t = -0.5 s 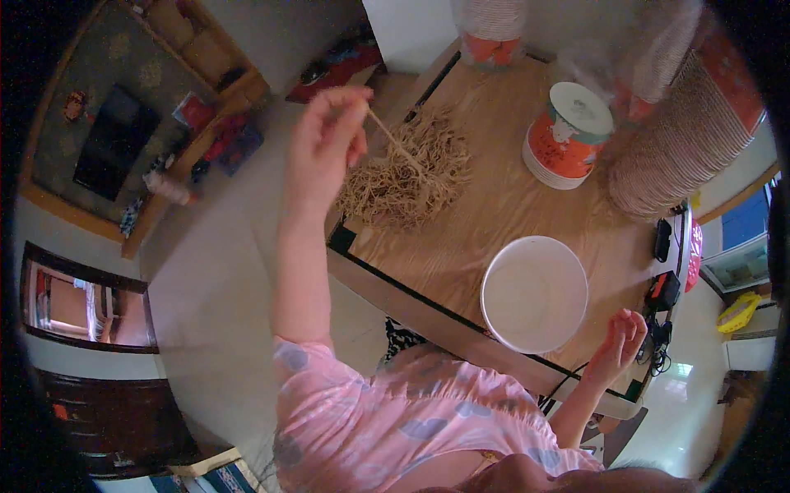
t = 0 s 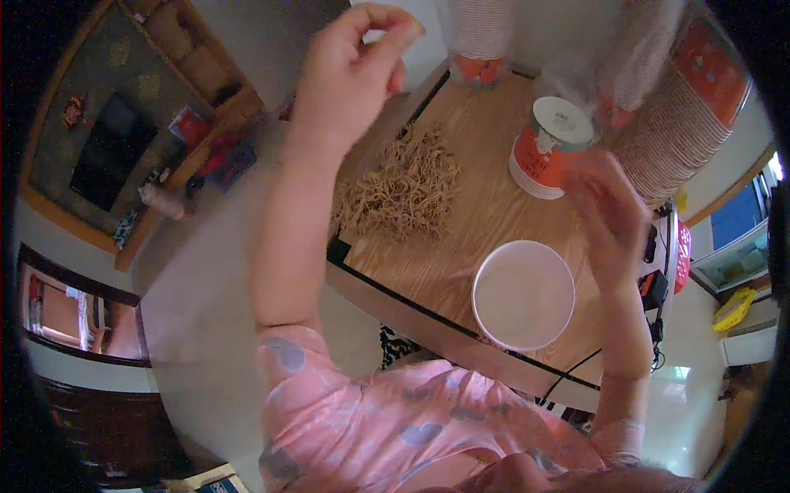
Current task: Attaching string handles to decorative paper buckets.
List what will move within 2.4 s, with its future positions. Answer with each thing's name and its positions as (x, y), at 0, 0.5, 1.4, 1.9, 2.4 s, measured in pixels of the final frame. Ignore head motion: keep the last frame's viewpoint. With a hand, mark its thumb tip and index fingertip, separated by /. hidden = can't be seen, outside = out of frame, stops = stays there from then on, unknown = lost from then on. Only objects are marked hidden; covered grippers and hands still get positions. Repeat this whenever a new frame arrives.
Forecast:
left hand: (415, 24)/(421, 30) (424, 241)/(422, 238) (443, 199)/(440, 193) (441, 220)/(442, 219) (450, 230)/(449, 222)
right hand: (574, 196)/(570, 179) (517, 234)/(512, 227) (452, 204)/(450, 195) (536, 131)/(531, 125) unknown

